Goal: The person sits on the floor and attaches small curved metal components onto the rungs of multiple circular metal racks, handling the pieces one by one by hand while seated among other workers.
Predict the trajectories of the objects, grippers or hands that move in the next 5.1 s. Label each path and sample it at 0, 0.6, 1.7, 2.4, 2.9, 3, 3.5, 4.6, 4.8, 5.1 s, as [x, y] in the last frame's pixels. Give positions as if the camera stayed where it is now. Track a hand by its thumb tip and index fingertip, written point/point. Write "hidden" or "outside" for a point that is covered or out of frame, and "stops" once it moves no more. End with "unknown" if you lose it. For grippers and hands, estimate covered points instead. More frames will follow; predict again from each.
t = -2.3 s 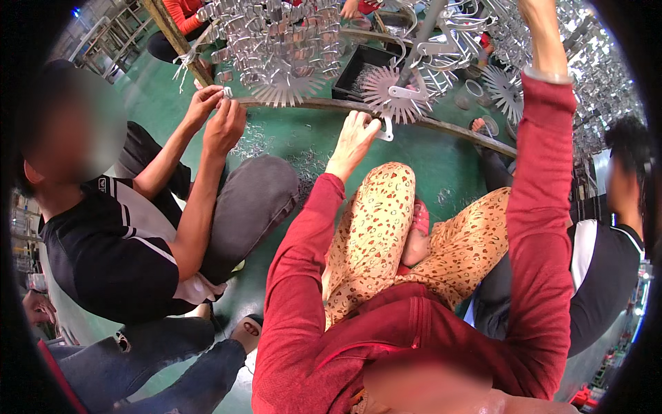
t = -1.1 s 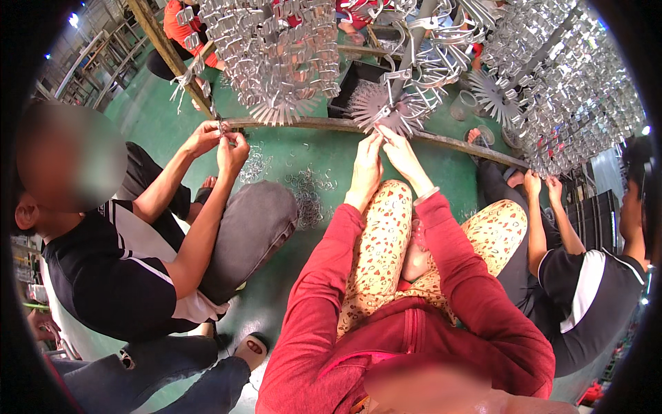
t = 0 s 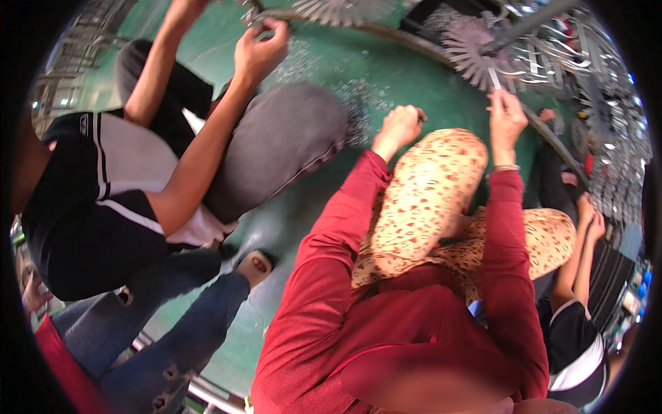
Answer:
chain of curved metal brackets: [496, 75] [510, 80] [519, 85] [528, 89] [527, 103] [527, 104] [526, 102] [546, 115] [543, 114] [507, 75]
small wire hook: hidden hidden hidden hidden hidden hidden [322, 94] hidden hidden [383, 99]
left hand: [417, 124]/[420, 119] [352, 141]/[337, 128] [241, 42]/[237, 41] [263, 42]/[263, 32] [323, 104]/[319, 101] [323, 100]/[319, 97] [326, 94]/[323, 92] [288, 92]/[285, 88] [288, 99]/[285, 96] [384, 99]/[386, 99]
right hand: [495, 94]/[495, 90] [506, 95]/[508, 91] [511, 104]/[511, 93] [518, 111]/[521, 107] [519, 121]/[521, 120] [519, 121]/[522, 121] [520, 121]/[522, 122] [529, 130]/[531, 128] [525, 125]/[528, 122] [503, 101]/[505, 98]

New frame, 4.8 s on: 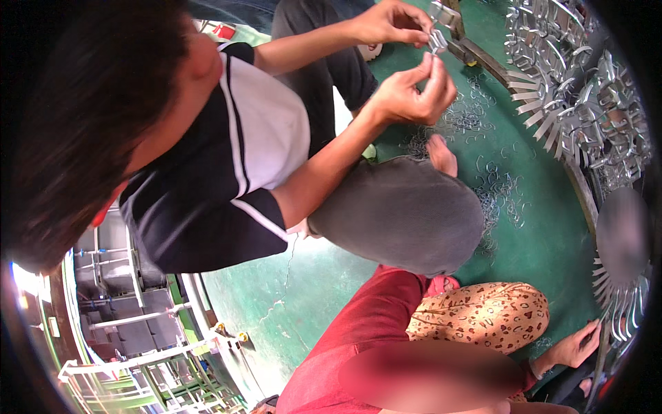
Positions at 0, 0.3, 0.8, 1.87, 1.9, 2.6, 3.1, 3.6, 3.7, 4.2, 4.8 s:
chain of curved metal brackets: [617, 319] [618, 263] [613, 265] [612, 273] [612, 272] [625, 247] [626, 242] [626, 248] stops
small wire hook: hidden [514, 208] [591, 276] [592, 279] [592, 279] [601, 254] stops
left hand: [436, 147]/[435, 142] [515, 209]/[517, 208] [591, 273]/[592, 274] [588, 285]/[589, 285] [588, 285]/[588, 286] [603, 231]/[601, 237] [603, 239]/[602, 241] [602, 246]/[601, 249] [601, 247]/[601, 250] [600, 244]/[600, 248] [599, 240]/[599, 242]
right hand: [598, 318]/[602, 317] [599, 286]/[602, 285] [596, 290]/[600, 285] [591, 287]/[590, 291] [592, 288]/[589, 291] [606, 265]/[608, 265] [608, 263]/[608, 265] [609, 266]/[611, 267] [609, 265]/[611, 266] [607, 263]/[609, 266] [604, 263]/[610, 259]

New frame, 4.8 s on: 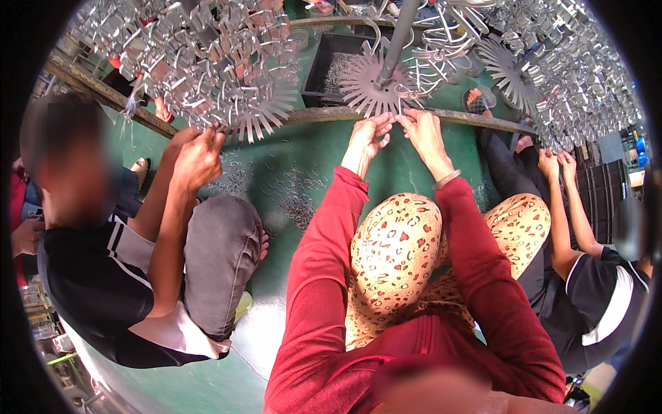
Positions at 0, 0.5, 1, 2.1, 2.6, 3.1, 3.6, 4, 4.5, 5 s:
metal rack with spoked disc: [379, 85] [379, 85] [407, 99] [411, 102] [405, 101] [393, 105] [397, 104] [384, 99] stops
chain of curved metal brackets: [412, 88] [407, 76] [386, 57] [386, 57] [386, 57] [386, 57] [386, 57] [391, 60] [387, 60] [401, 58]
left hand: [385, 115]/[388, 116] [377, 117]/[378, 119] [376, 127]/[366, 108] [384, 116]/[387, 105] [390, 120]/[389, 114] [389, 123]/[385, 115] [389, 120]/[389, 109] [408, 81]/[405, 58] [404, 79]/[399, 66] [413, 78]/[406, 63]
right hand: [401, 117]/[404, 110] [413, 107]/[409, 97] [442, 133]/[438, 122] [406, 142]/[397, 132] [394, 136]/[389, 131] [391, 136]/[386, 131] [392, 134]/[387, 130] stops

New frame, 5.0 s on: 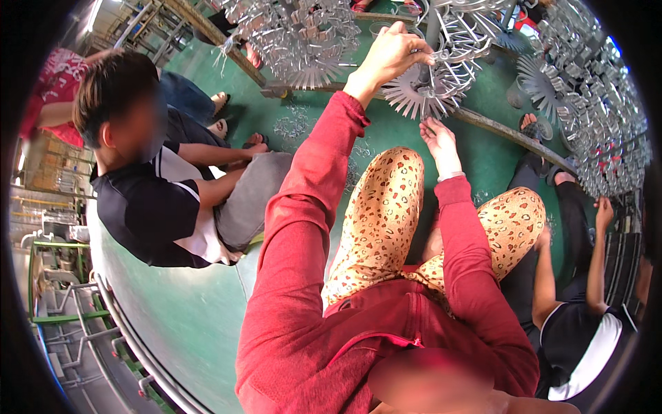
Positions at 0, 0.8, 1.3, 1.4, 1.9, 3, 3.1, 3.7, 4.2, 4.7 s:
chain of curved metal brackets: [440, 57] [469, 61] [476, 60] [482, 66] [475, 68] hidden hidden hidden hidden hidden
left hand: [434, 65]/[431, 55] [450, 61]/[446, 55] [436, 56]/[435, 45] [418, 65]/[418, 58] [406, 93]/[406, 85] [367, 134]/[366, 138] [381, 142]/[376, 140] [379, 152]/[375, 144] [377, 153]/[374, 145] [369, 154]/[369, 147]
right hand: [430, 119]/[428, 117] [457, 116]/[467, 104] [456, 87]/[462, 82] [456, 88]/[463, 82] [448, 89]/[456, 80] [469, 162]/[469, 156] [442, 159]/[441, 154] [387, 164]/[394, 160] [392, 110]/[395, 105] [411, 100]/[406, 96]

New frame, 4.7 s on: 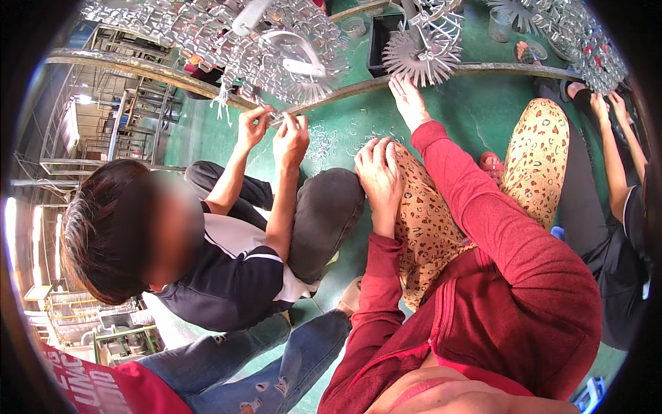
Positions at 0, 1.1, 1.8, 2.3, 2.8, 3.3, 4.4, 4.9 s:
metal rack with spoked disc: [419, 57] [409, 57] [416, 59] [434, 56] [417, 57] [404, 60] stops
chain of curved metal brackets: [290, 50] [290, 50] [290, 50] [290, 50] [290, 50] [290, 50] [433, 31] [372, 6]
left hand: [394, 147]/[391, 140] [403, 140]/[398, 135] [405, 141]/[390, 131] outside unknown
right hand: [408, 78]/[402, 77] [418, 83]/[414, 82] [423, 87]/[421, 84] [425, 85]/[424, 83] [427, 86]/[426, 85] [449, 98]/[443, 95] [439, 109]/[430, 80] [429, 81]/[426, 68]

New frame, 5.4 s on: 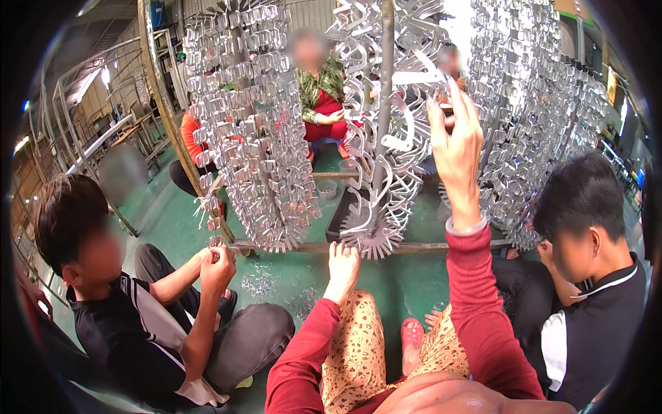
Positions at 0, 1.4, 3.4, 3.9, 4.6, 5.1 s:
chain of curved metal brackets: [398, 143] [361, 197] [349, 178] [334, 222] [341, 241] [351, 245]
left hand: [357, 254]/[354, 251] [347, 265]/[344, 249] [362, 255]/[370, 257] [361, 251]/[361, 247] [364, 250]/[363, 244] [338, 312]/[338, 310]
right hand: [435, 105]/[450, 85] [369, 79]/[375, 78] [355, 233]/[355, 212] [372, 242]/[375, 224] [380, 253]/[379, 250] [384, 249]/[386, 248]

